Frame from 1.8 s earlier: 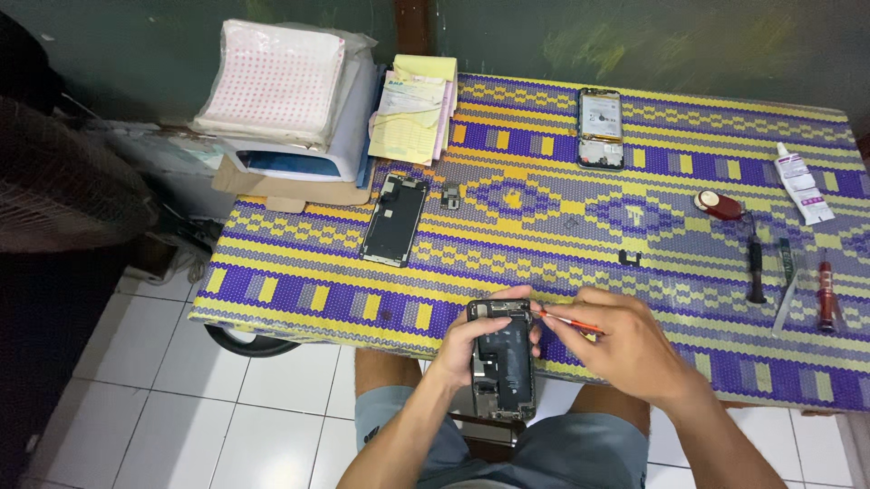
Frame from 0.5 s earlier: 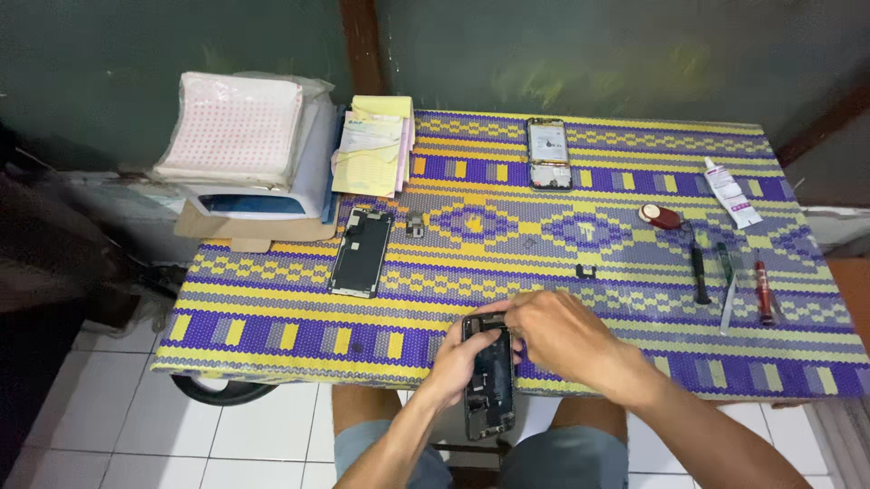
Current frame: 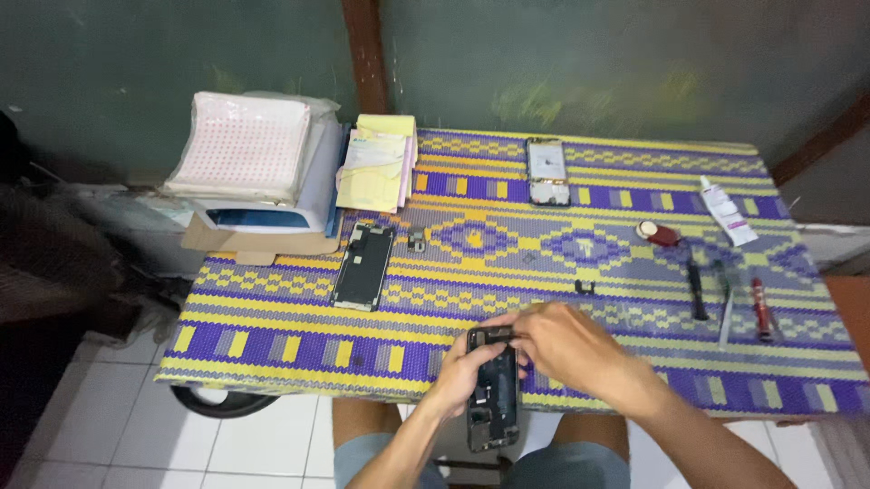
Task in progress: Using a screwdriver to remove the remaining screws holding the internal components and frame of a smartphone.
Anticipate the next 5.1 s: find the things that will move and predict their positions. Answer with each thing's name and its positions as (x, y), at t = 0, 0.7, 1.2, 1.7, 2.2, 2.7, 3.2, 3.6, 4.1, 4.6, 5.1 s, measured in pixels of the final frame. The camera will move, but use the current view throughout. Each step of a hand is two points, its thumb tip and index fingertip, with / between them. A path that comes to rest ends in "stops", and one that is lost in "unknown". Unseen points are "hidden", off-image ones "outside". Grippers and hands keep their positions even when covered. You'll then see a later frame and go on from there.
open black smartphone body: (492, 387) (494, 387) (493, 387) (492, 388) (490, 387) (489, 387) (482, 402) stops
left hand: (505, 353)/(516, 322) (505, 350)/(516, 323) (507, 356)/(516, 323) (511, 354)/(516, 324) (502, 355)/(512, 322) (498, 351)/(512, 318) (490, 378)/(517, 350) (486, 385)/(514, 359) (486, 380)/(513, 354) (487, 379)/(511, 352) (487, 379)/(515, 346)
right hand: (522, 343)/(522, 357) (523, 350)/(533, 377) (531, 344)/(519, 352) (532, 347)/(519, 349) (533, 351)/(524, 357) (531, 343)/(523, 350) (517, 303)/(506, 296) (461, 350)/(450, 308) (462, 327)/(445, 312) (470, 327)/(445, 311) (471, 325)/(460, 318)

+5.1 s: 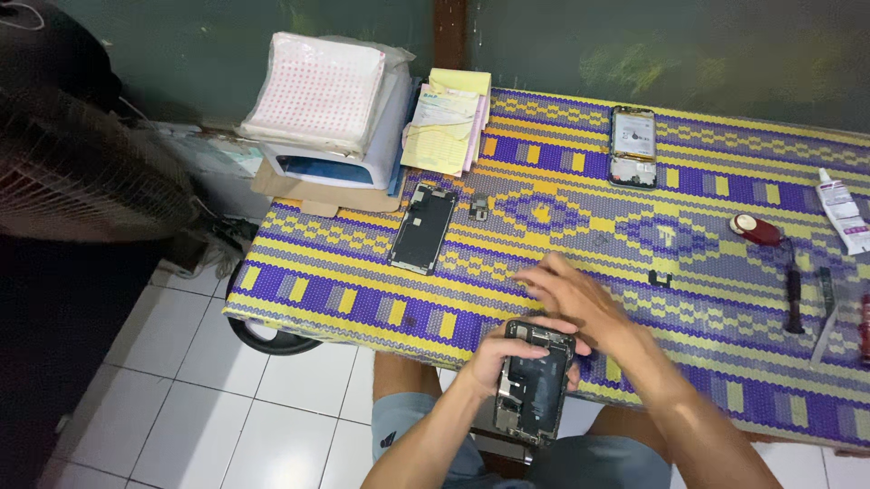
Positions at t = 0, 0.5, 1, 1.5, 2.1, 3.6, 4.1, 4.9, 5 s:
open black smartphone body: (533, 383) (534, 383) (533, 382) (535, 367) (541, 367) stops
orange precision screwdriver: hidden hidden (524, 280) (560, 265) (621, 337) hidden hidden hidden hidden
left hand: (546, 363)/(580, 333) (547, 364)/(582, 334) (545, 362)/(575, 333) (548, 343)/(573, 306) (550, 345)/(575, 306) (558, 347)/(574, 309) (560, 345)/(578, 307) (569, 348)/(580, 314) (566, 351)/(580, 312)
right hand: (531, 304)/(519, 295) (526, 310)/(501, 286) (516, 300)/(498, 289) (553, 279)/(541, 250) (595, 337)/(583, 321) (603, 339)/(581, 339) (607, 339)/(584, 337) (600, 333)/(579, 325) (602, 336)/(586, 334)

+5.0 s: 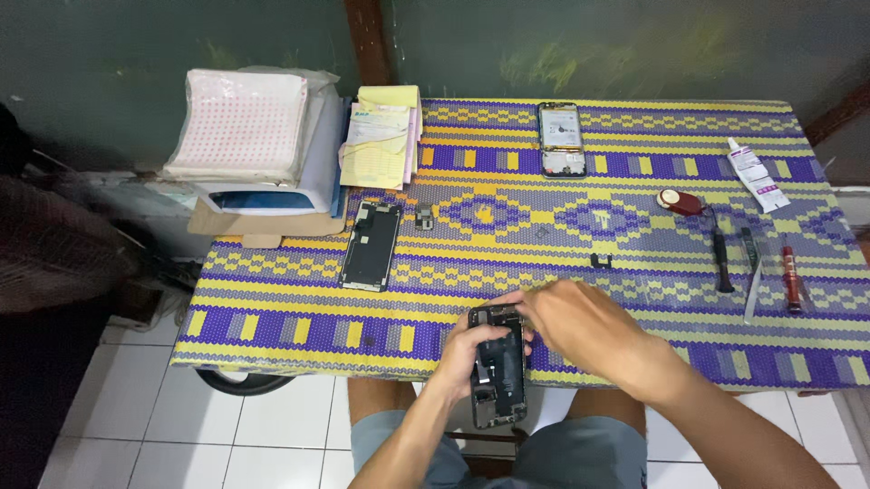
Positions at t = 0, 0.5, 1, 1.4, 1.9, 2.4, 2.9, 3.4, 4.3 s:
left hand: (515, 343)/(525, 304) (512, 342)/(523, 304) (510, 343)/(524, 301) (508, 343)/(524, 301) (503, 341)/(524, 299) (498, 345)/(522, 301) (497, 344)/(522, 302) (498, 346)/(523, 302) (503, 370)/(535, 330)
right hand: (544, 324)/(530, 324) (545, 324)/(535, 330) (531, 319)/(529, 329) (539, 321)/(533, 330) (533, 314)/(524, 317) (532, 319)/(522, 324) (533, 322)/(521, 326) (532, 319)/(525, 325) (486, 290)/(467, 284)

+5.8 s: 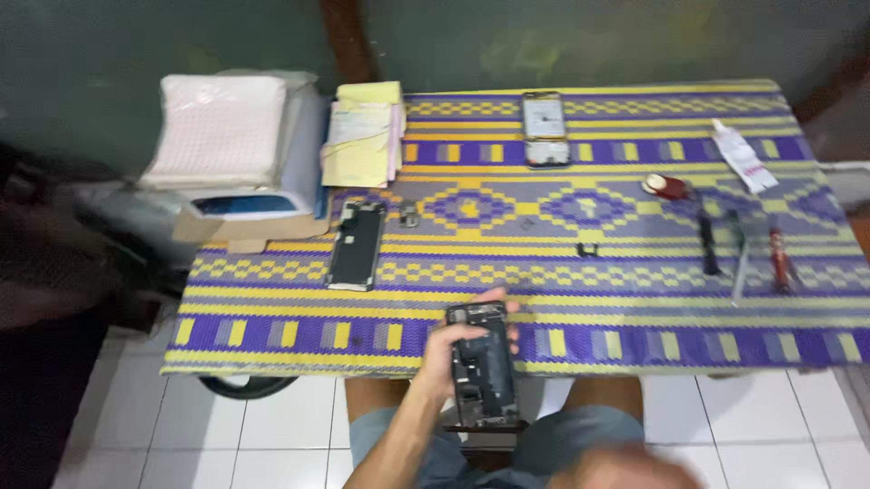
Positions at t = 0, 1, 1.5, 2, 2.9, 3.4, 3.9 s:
orange precision screwdriver: hidden hidden hidden hidden (496, 326) (497, 317) (500, 307)
left hand: (484, 339)/(507, 295) (493, 340)/(513, 297) (496, 326)/(509, 299) (485, 345)/(505, 296) (444, 293)/(487, 296) (449, 294)/(487, 298) (456, 295)/(489, 297)
right hand: (681, 460)/(680, 465) (702, 460)/(705, 469) unknown

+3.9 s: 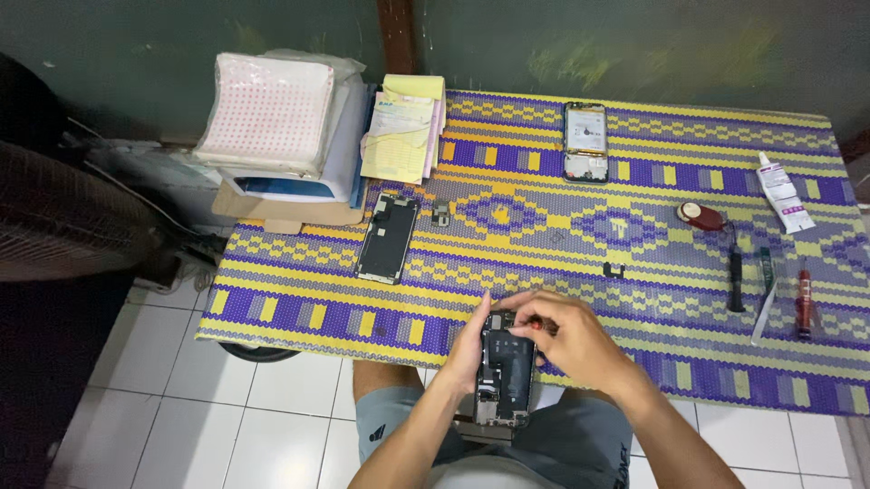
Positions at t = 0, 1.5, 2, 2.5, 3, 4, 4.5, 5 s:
open black smartphone body: (506, 369) (496, 392) (500, 384) (503, 372) (505, 374) (519, 371) stops
orange precision screwdriver: (536, 325) (484, 281) (476, 277) (590, 286) (579, 329) (596, 337) (605, 353) (594, 360)
left hand: (492, 304)/(522, 310) (497, 336)/(550, 356) (486, 322)/(542, 339) (488, 301)/(541, 314) (491, 302)/(542, 303) (540, 361)/(561, 318) (534, 346)/(554, 308) (535, 345)/(555, 308)
right hand: (515, 332)/(513, 333) (468, 302)/(467, 302) (461, 302)/(465, 298) (552, 287)/(542, 271) (549, 330)/(536, 311) (567, 329)/(548, 328) (566, 346)/(557, 335) (565, 346)/(556, 333)

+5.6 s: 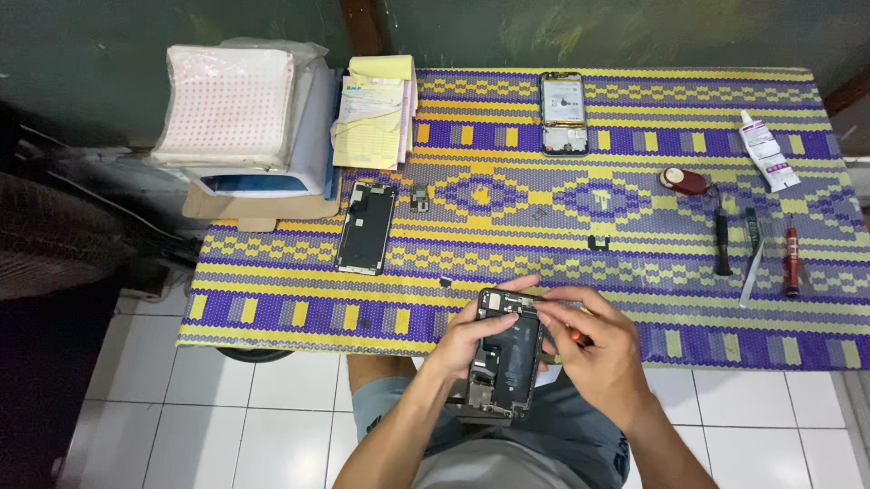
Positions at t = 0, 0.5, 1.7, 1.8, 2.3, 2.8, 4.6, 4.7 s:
open black smartphone body: (504, 352) (505, 356) (511, 362) (512, 361) (507, 363) (507, 360) (504, 327) (505, 333)
orange precision screwdriver: (576, 336) (592, 318) (590, 325) (590, 325) hidden hidden hidden hidden
left hand: (516, 325)/(536, 285) (516, 327)/(538, 283) (527, 328)/(545, 284) (528, 328)/(545, 284) (540, 339)/(546, 281) (536, 335)/(540, 275) (519, 322)/(541, 296) (520, 334)/(529, 275)
right hand: (548, 322)/(537, 310) (553, 319)/(538, 302) (557, 315)/(547, 303) (564, 315)/(547, 304) (560, 316)/(527, 308) (544, 329)/(538, 316) (675, 481)/outside (665, 454)/(668, 478)

